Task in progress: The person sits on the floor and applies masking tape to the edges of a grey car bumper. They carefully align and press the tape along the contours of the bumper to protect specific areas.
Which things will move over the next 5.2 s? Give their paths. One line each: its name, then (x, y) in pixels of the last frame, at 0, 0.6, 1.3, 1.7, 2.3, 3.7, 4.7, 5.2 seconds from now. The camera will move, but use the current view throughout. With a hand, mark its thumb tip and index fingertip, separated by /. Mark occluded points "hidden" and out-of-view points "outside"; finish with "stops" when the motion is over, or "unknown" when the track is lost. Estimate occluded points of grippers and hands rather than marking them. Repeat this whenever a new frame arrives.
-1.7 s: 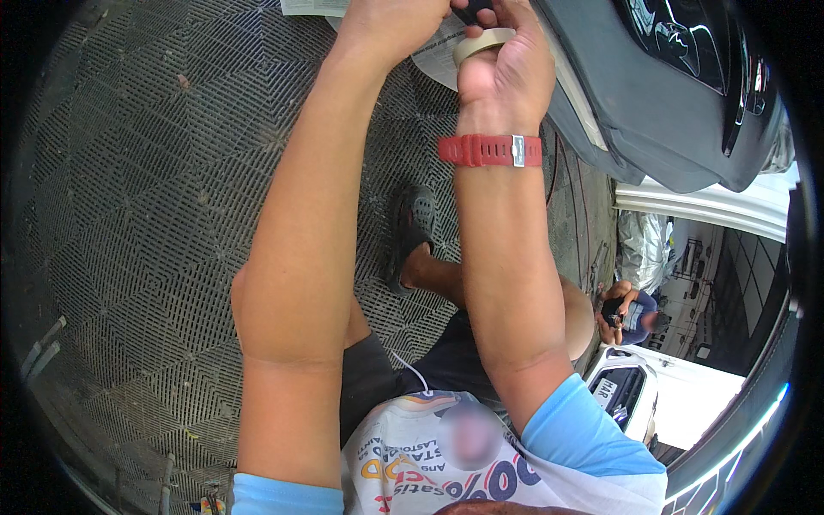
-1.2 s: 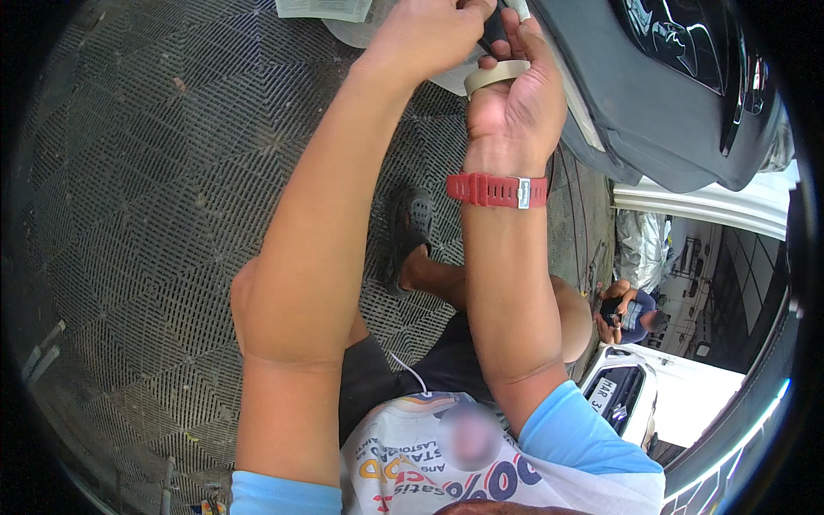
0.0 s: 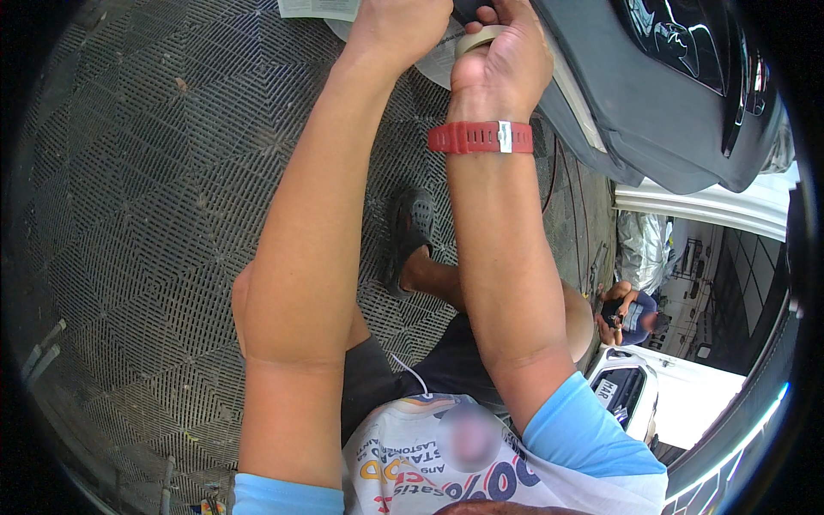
roll of masking tape: (478, 39) (480, 32) (488, 63) (498, 146) (589, 204) (593, 195) stops
left hand: outside outside outside (492, 9)/outside outside outside outside outside
right hand: outside outside (526, 13)/(525, 7) (528, 106)/(528, 91) (620, 174)/(615, 155) (622, 170)/(617, 154) stops

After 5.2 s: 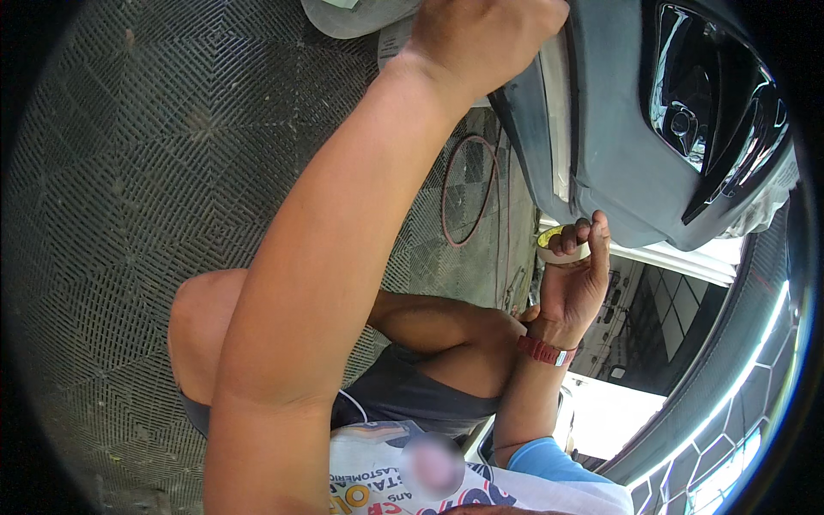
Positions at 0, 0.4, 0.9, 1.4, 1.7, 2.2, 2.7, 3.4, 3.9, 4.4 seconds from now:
roll of masking tape: (563, 247) (565, 243) (559, 206) (556, 171) (518, 182) (559, 176) (469, 126) (475, 126) (486, 130) hidden
short strip of masking tape: hidden hidden hidden hidden (531, 158) (531, 32) (528, 50) (511, 47) (516, 50) (553, 36)
left hand: (553, 5)/(541, 9) (568, 59)/(552, 38) (558, 105)/(538, 73) (555, 177)/(543, 155) (552, 146)/(534, 135) outside/(520, 18) (535, 30)/(516, 23) (506, 19)/(495, 17) (515, 26)/(503, 26) outside
right hand: (602, 230)/(599, 213) (605, 228)/(603, 210) (556, 226)/(583, 177) (538, 186)/(567, 143) (539, 174)/(526, 158) (535, 152)/(554, 128) (533, 64)/(526, 72) (531, 68)/(518, 68) (536, 69)/(522, 70) (560, 59)/(551, 55)

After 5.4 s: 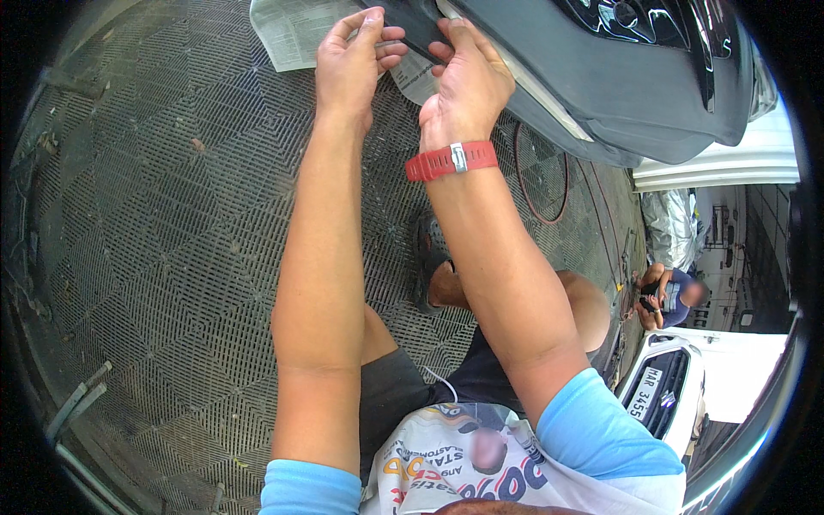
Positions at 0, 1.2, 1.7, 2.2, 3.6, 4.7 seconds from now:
roll of masking tape: hidden (434, 86) (443, 85) (478, 143) (607, 184) (604, 181)
left hand: (375, 14)/(381, 13) (421, 17)/(435, 9) (433, 15)/(442, 11) (463, 29)/(456, 26) (508, 57)/(471, 28) (460, 32)/(440, 2)
right hand: (456, 24)/(452, 20) (453, 23)/(449, 19) (461, 25)/(457, 21) (497, 93)/(496, 82) (627, 146)/(614, 138) (624, 143)/(609, 135)

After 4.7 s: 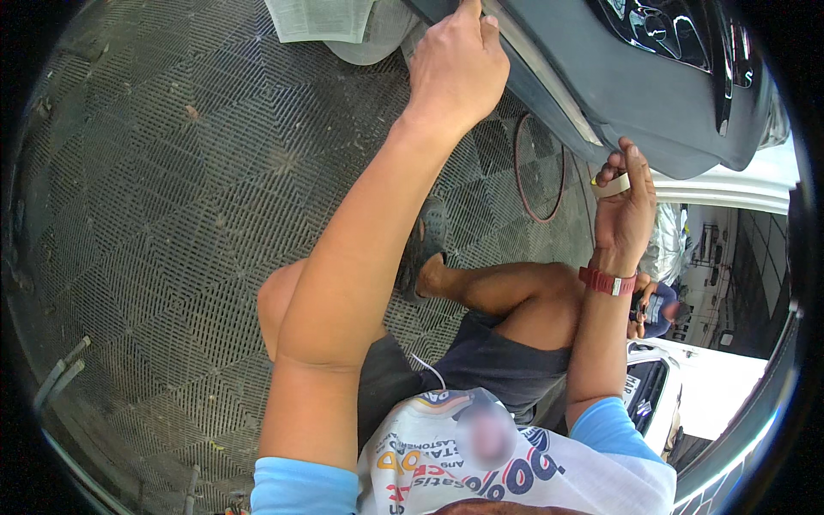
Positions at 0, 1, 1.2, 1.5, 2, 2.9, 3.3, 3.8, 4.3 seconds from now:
roll of masking tape: (612, 185) (614, 185) (614, 185) (615, 189) (625, 185) (625, 313) (515, 260) (472, 239) (483, 221)
left hand: (485, 15)/outside (511, 51)/(478, 1) (510, 44)/outside (491, 14)/outside (533, 89)/(490, 28) (527, 140)/(531, 84) (499, 99)/(508, 75) (455, 253)/(467, 226) (472, 206)/(472, 169)
right hand: (637, 150)/(622, 141) (639, 153)/(626, 143) (640, 153)/(626, 143) (640, 156)/(626, 146) (653, 156)/(641, 143) (609, 307)/(604, 300) (486, 280)/(488, 263) (454, 261)/(458, 223) (466, 239)/(475, 205)

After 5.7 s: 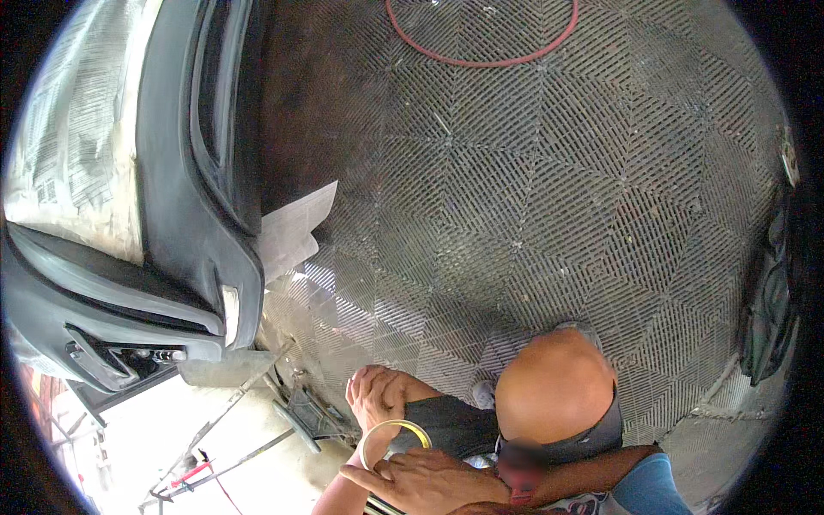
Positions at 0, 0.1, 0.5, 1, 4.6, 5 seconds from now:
roll of masking tape: (394, 445) (395, 446) (403, 407) (403, 405) hidden hidden
left hand: (401, 390)/(394, 376) (401, 389)/(394, 376) (404, 399)/(397, 384) (426, 457)/(418, 443) unknown
right hand: (392, 495)/(370, 477) (394, 497)/(373, 480) (398, 452)/(354, 421) (400, 439)/(375, 411) unknown

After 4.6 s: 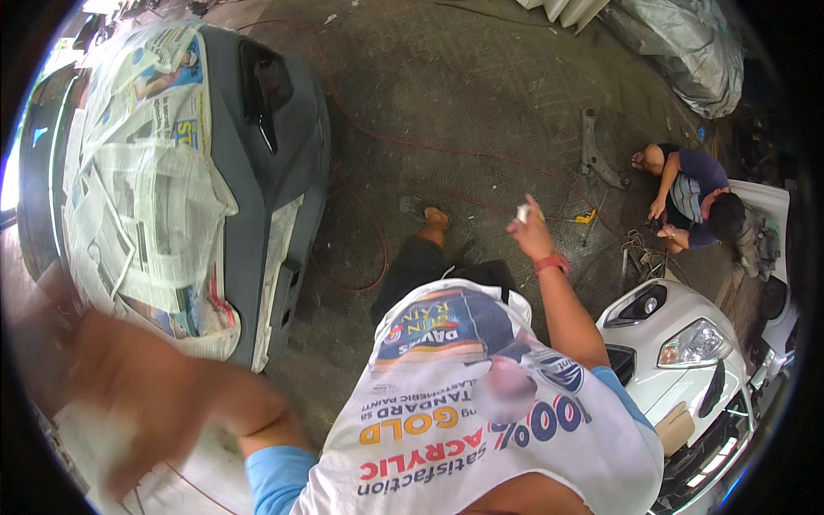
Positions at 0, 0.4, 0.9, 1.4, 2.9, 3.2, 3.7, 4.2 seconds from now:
roll of masking tape: (523, 214) (382, 142) (383, 95) (477, 66) (340, 93) (323, 85) hidden hidden
long strip of masking tape: hidden hidden hidden hidden (338, 125) (325, 119) (326, 139) (324, 131)
left hand: (121, 315)/(123, 244) (375, 148)/(367, 131) (371, 116)/(370, 119) (497, 125)/(495, 134) (336, 155)/(335, 160) (328, 147)/(326, 153) stops
right hand: (519, 225)/(531, 199) (387, 155)/(377, 111) (380, 97)/(378, 99) (493, 67)/(476, 66) (342, 97)/(338, 97) (322, 87)/(322, 84) stops

